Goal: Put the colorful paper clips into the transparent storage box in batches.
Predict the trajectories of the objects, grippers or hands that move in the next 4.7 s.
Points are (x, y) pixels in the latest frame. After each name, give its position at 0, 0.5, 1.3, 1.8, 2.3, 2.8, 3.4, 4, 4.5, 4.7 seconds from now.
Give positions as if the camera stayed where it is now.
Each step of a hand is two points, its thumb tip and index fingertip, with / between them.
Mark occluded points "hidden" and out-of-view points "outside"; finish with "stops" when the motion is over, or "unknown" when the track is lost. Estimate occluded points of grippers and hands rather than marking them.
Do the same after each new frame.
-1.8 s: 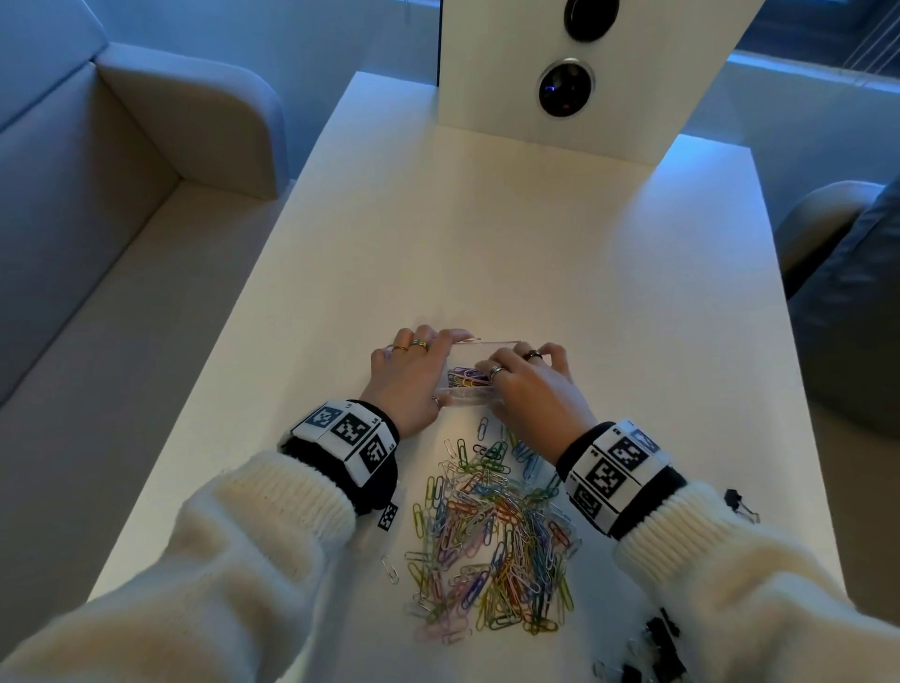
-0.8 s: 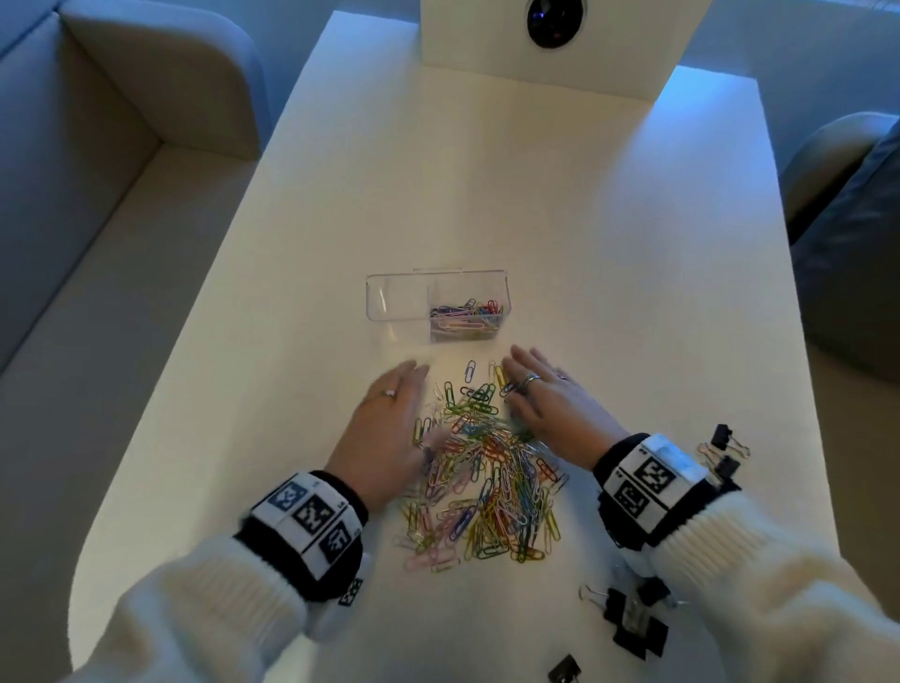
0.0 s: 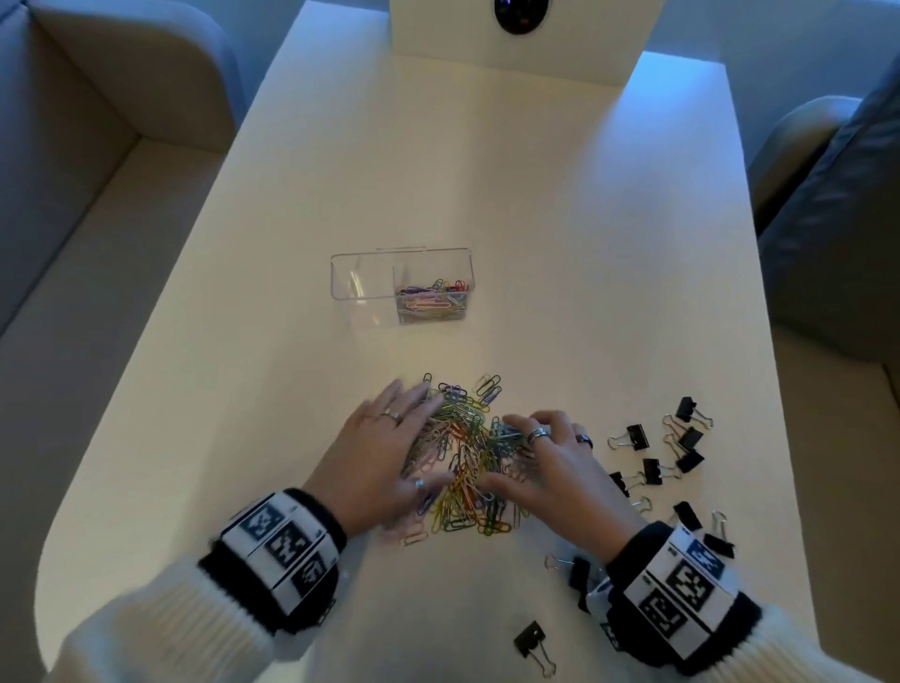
pile of colorful paper clips: (464, 458) (455, 449) (442, 448) (442, 448) (442, 448) (442, 448) (442, 448) (448, 428) (453, 426) (441, 442)
bunch of colorful paper clips: hidden (480, 447) (470, 273) (434, 283) hidden hidden hidden hidden hidden hidden
left hand: (465, 481)/(447, 389) (442, 480)/(453, 400) (391, 308)/(391, 242) (385, 308)/(389, 243) (387, 309)/(388, 244) (387, 309)/(386, 245) (387, 309)/(386, 245) (389, 304)/(387, 240) stops
right hand: (474, 478)/(499, 413) (462, 472)/(464, 427) (448, 277)/(444, 265) (414, 289)/(418, 260) (424, 299)/(408, 288) (432, 311)/(412, 294) (439, 296)/(421, 279) (387, 548)/(356, 497) (380, 540)/(347, 487) (436, 464)/(416, 440)

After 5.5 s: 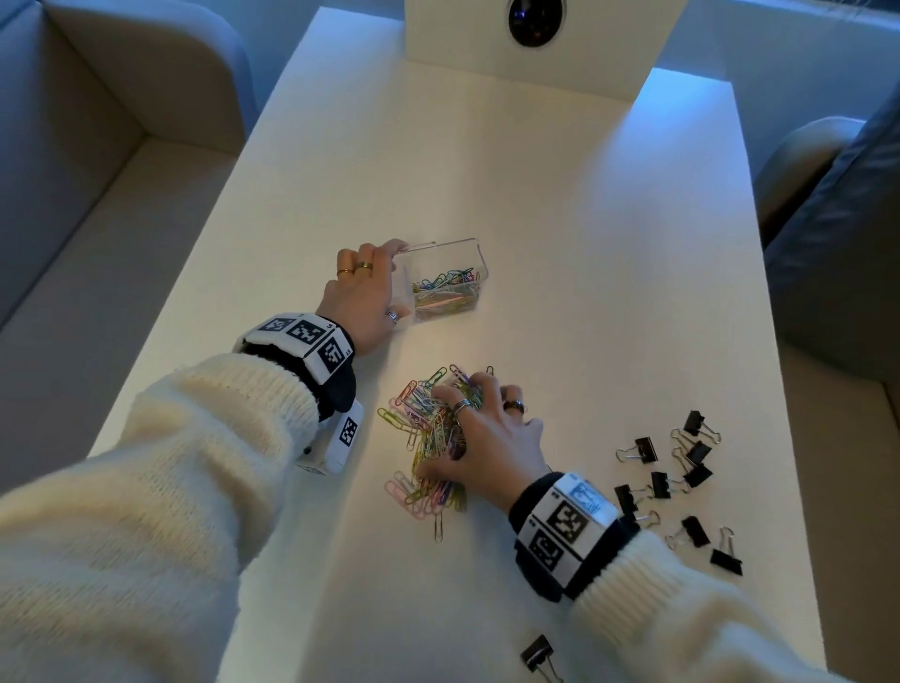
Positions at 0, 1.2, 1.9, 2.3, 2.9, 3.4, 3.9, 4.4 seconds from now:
pile of colorful paper clips: (437, 439) (452, 452) (452, 452) (452, 452) (452, 452) (446, 460) (479, 468) (483, 470)
bunch of colorful paper clips: (450, 434) (453, 276) hidden hidden hidden hidden hidden hidden
left hand: (400, 307)/(398, 243) (399, 316)/(402, 246) (400, 317)/(404, 248) (398, 315)/(401, 246) (399, 315)/(400, 245) (422, 315)/(400, 228) (465, 440)/(425, 381) (471, 430)/(476, 390)
right hand: (413, 471)/(432, 388) (442, 274)/(427, 262) (457, 302)/(447, 288) (448, 310)/(433, 277) (453, 289)/(438, 274) (450, 434)/(432, 413) (478, 386)/(467, 367) (490, 425)/(486, 403)

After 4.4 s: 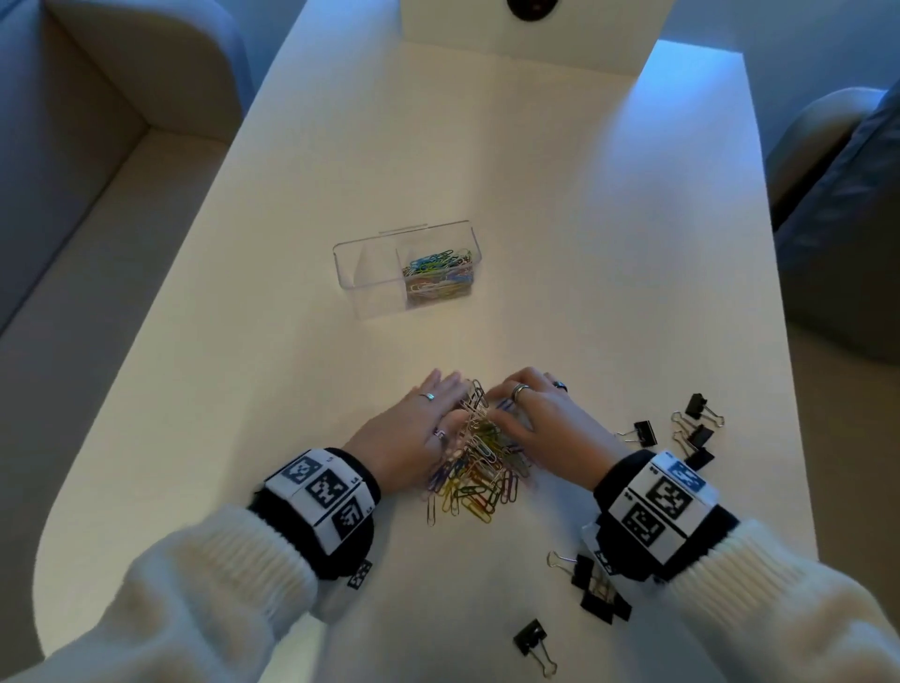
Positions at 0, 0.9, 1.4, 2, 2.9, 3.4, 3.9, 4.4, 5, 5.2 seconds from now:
pile of colorful paper clips: (475, 453) (447, 439) (447, 439) (447, 439) (447, 447) (438, 458) (452, 458) stops
bunch of colorful paper clips: hidden (484, 384) (431, 252) (427, 280) hidden hidden hidden hidden hidden hidden
bunch of colorful paper clips: hidden hidden hidden hidden hidden hidden (450, 407) (437, 248) (426, 272) hidden
left hand: (463, 413)/(470, 374) (402, 301)/(401, 234) stops
right hand: (482, 408)/(480, 387) (460, 399)/(461, 385) (425, 255)/(414, 241) (461, 270)/(462, 257) (475, 431)/(465, 398) (429, 481)/(401, 418) (441, 415)/(440, 405) (432, 253)/(427, 244) (421, 299)/(420, 270) (422, 308)/(416, 273)

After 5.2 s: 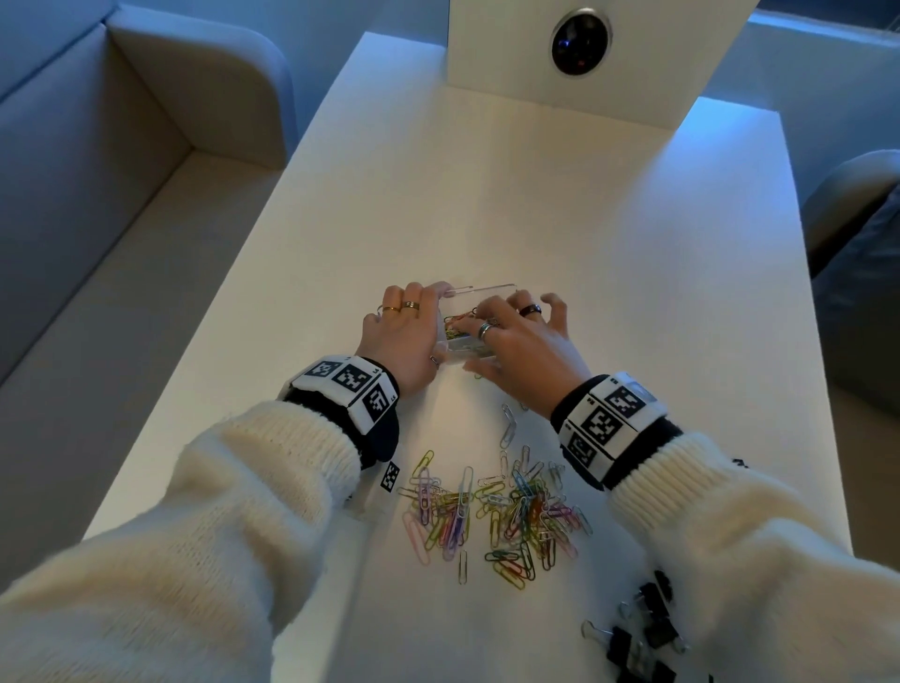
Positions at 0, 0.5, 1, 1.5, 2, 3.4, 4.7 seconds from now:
pile of colorful paper clips: (492, 515) (492, 515) (492, 515) (492, 515) (492, 515) (492, 515) (508, 502)
left hand: (435, 347)/(443, 282) (437, 350)/(442, 280) (437, 347)/(443, 282) (409, 368)/(402, 279) (407, 369)/(404, 309) (357, 394)/(361, 361) (467, 466)/(455, 416)
right hand: (464, 358)/(458, 321) (462, 338)/(454, 315) (475, 355)/(461, 328) (470, 341)/(436, 315) (425, 347)/(414, 339) (535, 421)/(535, 448) (535, 424)/(539, 391)

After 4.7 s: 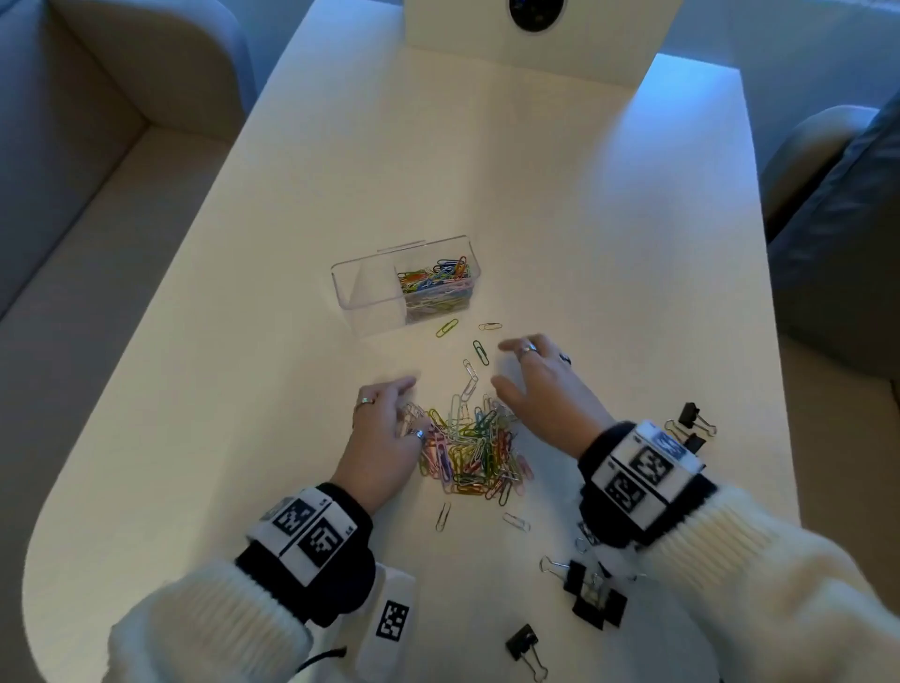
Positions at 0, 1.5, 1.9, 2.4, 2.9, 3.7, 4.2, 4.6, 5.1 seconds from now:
pile of colorful paper clips: (468, 451) (455, 443) (455, 443) (455, 443) (455, 443) (455, 443) (455, 443) (458, 447) (464, 432)
bunch of colorful paper clips: hidden (481, 427) (499, 392) (424, 286) hidden hidden hidden hidden hidden
left hand: (427, 418)/(415, 371) (397, 313)/(398, 244) (391, 316)/(400, 252) (387, 314)/(402, 252) (392, 316)/(404, 253) (390, 315)/(401, 256) (375, 301)/(383, 249) (460, 526)/(440, 429) (446, 431)/(440, 389)
right hand: (492, 375)/(497, 345) (474, 427)/(467, 414) (488, 394)/(481, 390) (431, 284)/(420, 269) (448, 296)/(437, 282) (433, 312)/(414, 284) (506, 343)/(494, 335) (512, 539)/(505, 479) (488, 453)/(496, 427)

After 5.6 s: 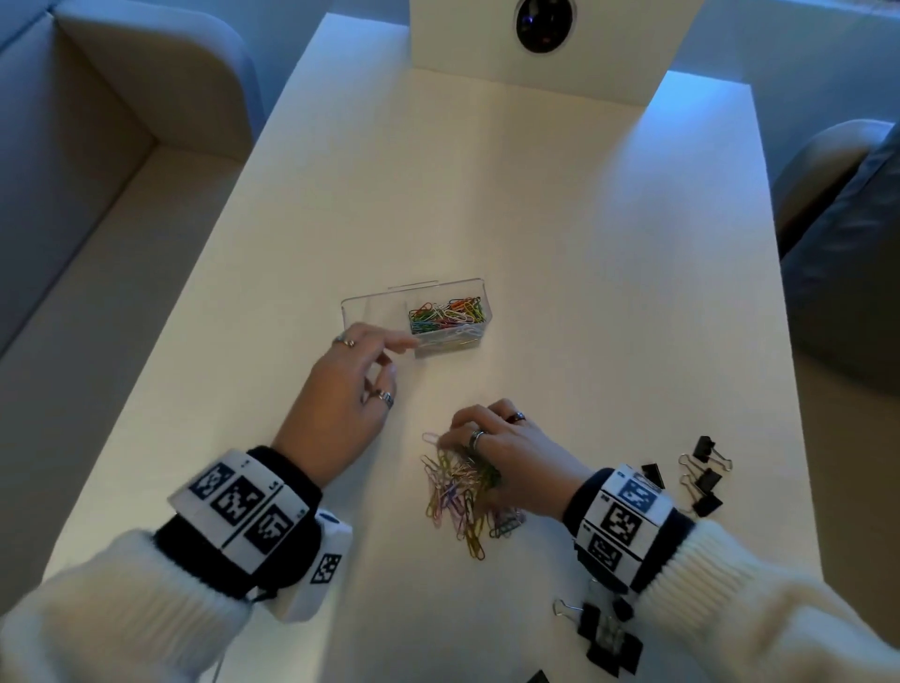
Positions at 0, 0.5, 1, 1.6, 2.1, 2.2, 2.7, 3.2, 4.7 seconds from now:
bunch of colorful paper clips: hidden (481, 460) (499, 362) (444, 330) hidden hidden hidden hidden hidden
left hand: (392, 364)/(422, 341) (430, 339)/(418, 271) (414, 357)/(421, 284) (410, 355)/(420, 283) (409, 355)/(418, 283) (409, 355)/(418, 283) (411, 352)/(419, 281) (447, 509)/(411, 420) (408, 325)/(418, 302)
right hand: (467, 501)/(433, 435) (463, 468)/(453, 456) (467, 381)/(460, 375) (457, 361)/(462, 340) (464, 357)/(452, 328) (451, 363)/(438, 334) (465, 346)/(449, 325) (520, 507)/(527, 428) (459, 512)/(454, 475)

